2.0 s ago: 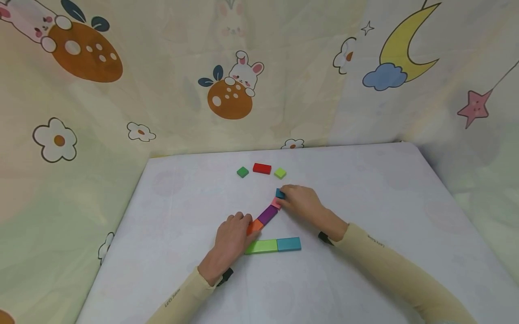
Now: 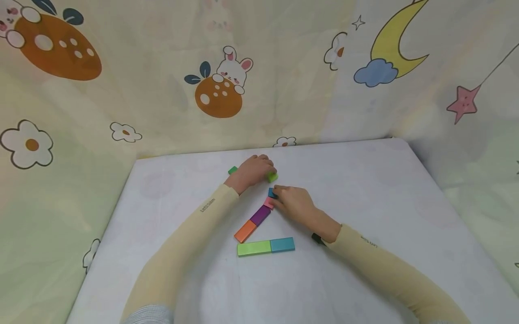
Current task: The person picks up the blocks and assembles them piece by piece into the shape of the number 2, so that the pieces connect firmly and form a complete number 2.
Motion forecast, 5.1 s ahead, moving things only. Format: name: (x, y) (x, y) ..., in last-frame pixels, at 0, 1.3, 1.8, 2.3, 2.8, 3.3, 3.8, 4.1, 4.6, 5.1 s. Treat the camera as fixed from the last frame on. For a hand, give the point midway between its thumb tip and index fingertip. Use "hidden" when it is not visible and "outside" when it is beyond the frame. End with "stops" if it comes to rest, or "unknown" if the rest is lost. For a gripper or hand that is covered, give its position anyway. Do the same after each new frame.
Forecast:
left hand: (273, 173) (273, 182) (273, 183) (274, 181) (267, 176) (259, 169) (259, 169) (259, 170) (259, 172) (260, 176)

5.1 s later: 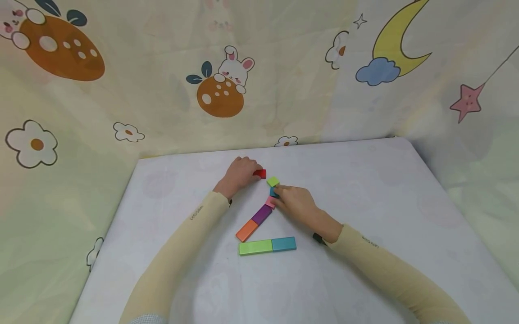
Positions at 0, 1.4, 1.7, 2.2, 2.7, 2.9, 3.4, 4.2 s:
left hand: (262, 175) (266, 177) (267, 177) (267, 177) (259, 171) (251, 168) (238, 169) (239, 174)

